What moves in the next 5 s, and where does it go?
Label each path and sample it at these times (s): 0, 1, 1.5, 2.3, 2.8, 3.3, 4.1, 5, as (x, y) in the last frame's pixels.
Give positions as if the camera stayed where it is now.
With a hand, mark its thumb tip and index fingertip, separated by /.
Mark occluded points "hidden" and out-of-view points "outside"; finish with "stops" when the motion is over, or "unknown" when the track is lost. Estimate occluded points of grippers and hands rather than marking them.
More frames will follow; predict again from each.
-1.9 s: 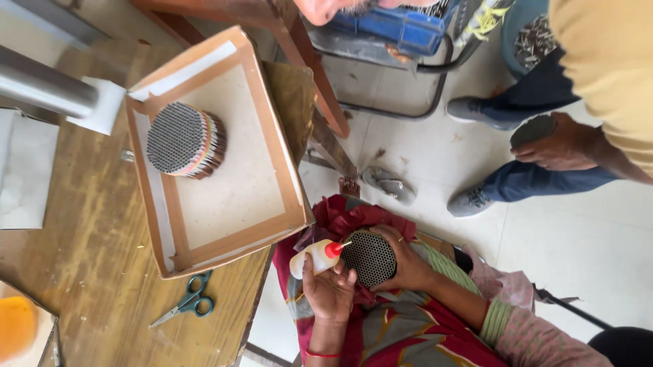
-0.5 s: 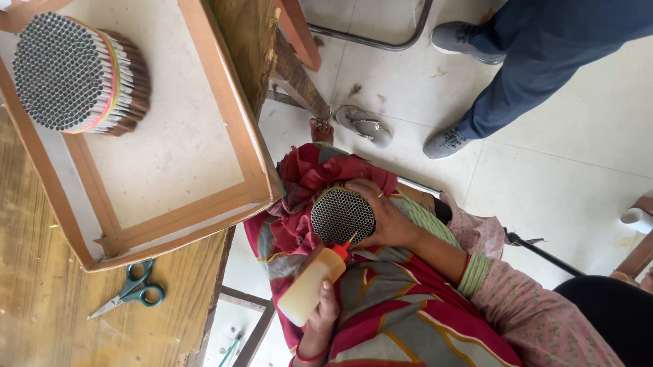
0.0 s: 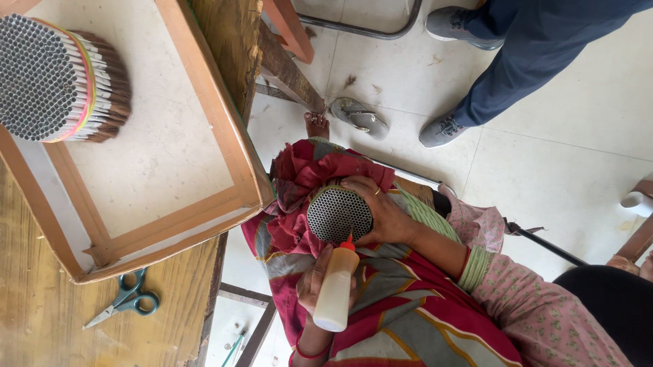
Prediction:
squeeze glue bottle with red nozzle: (336, 286) (342, 291) (344, 293) (347, 296) (348, 298) (312, 262) (324, 260) (329, 262)
left hand: (353, 271)/(337, 255) (360, 270)/(333, 254) (358, 277)/(331, 254) (362, 278)/(334, 258) (364, 282)/(339, 262) (328, 251)/(309, 228) (342, 246)/(317, 226) (344, 246)/(322, 230)

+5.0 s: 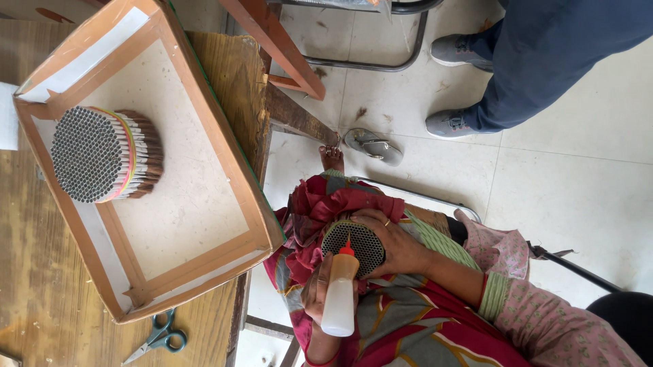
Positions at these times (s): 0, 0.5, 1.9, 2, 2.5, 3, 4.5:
squeeze glue bottle with red nozzle: (341, 292) (341, 294) (344, 299) (343, 301) (345, 304) (346, 307) (349, 310)
left hand: (355, 276)/(334, 260) (356, 276)/(337, 263) (358, 284)/(335, 267) (359, 287)/(334, 266) (361, 291)/(337, 270) (363, 293)/(336, 270) (366, 296)/(337, 273)

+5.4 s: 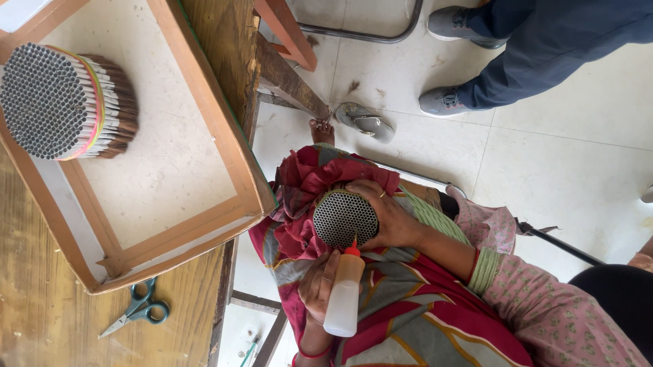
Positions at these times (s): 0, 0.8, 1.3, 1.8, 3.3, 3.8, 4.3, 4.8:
squeeze glue bottle with red nozzle: (345, 293) (345, 296) (345, 297) (350, 299) (345, 294) (350, 284) (344, 281) (332, 282)
left hand: (363, 279)/(337, 258) (363, 284)/(335, 257) (363, 286)/(336, 259) (364, 285)/(339, 260) (363, 278)/(336, 252) (371, 268)/(342, 246) (363, 269)/(332, 241) (351, 267)/(323, 242)

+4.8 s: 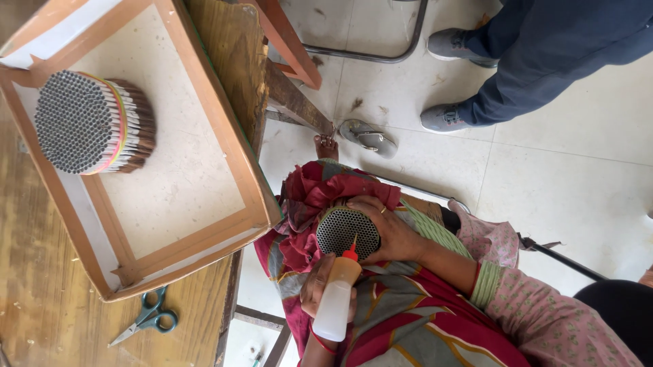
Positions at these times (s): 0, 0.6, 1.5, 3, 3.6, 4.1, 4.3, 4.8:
squeeze glue bottle with red nozzle: (337, 296) (319, 273) (327, 270) (328, 273) (329, 277) (333, 278) stops
left hand: (355, 281)/(328, 256) (336, 261)/(310, 237) (343, 254)/(315, 235) (343, 259)/(319, 238) (345, 263)/(327, 244) (349, 261)/(332, 248) (351, 267)/(322, 244) (350, 266)/(324, 246)

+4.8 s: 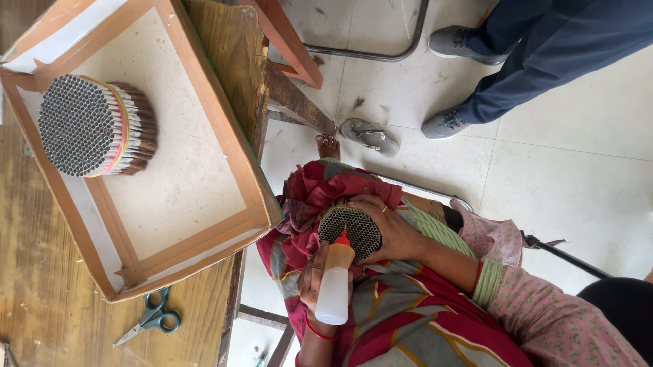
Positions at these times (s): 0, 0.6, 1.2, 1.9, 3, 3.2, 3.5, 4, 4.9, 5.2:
squeeze glue bottle with red nozzle: (335, 281) (335, 286) (337, 288) (339, 288) (342, 293) (341, 293) (343, 294) (344, 297) stops
left hand: (351, 266)/(325, 246) (353, 272)/(328, 251) (354, 274)/(331, 252) (355, 274)/(334, 255) (360, 281)/(331, 257) (361, 283)/(331, 256) (361, 283)/(332, 259) (360, 282)/(334, 259) (361, 289)/(336, 264) (364, 288)/(341, 269)

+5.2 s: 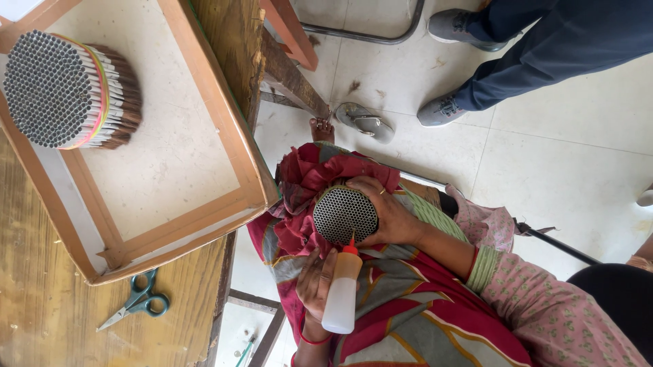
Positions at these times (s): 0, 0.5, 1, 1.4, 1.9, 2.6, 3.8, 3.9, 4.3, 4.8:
squeeze glue bottle with red nozzle: (342, 290) (342, 291) (343, 293) (342, 298) (343, 300) (338, 289) (347, 301) (346, 300) (337, 299) (300, 253)
left hand: (360, 276)/(336, 256) (361, 279)/(340, 260) (360, 281)/(339, 258) (360, 285)/(335, 258) (361, 287)/(335, 261) (357, 277)/(328, 251) (364, 286)/(338, 261) (363, 285)/(335, 262) (354, 285)/(332, 263) (318, 245)/(299, 223)

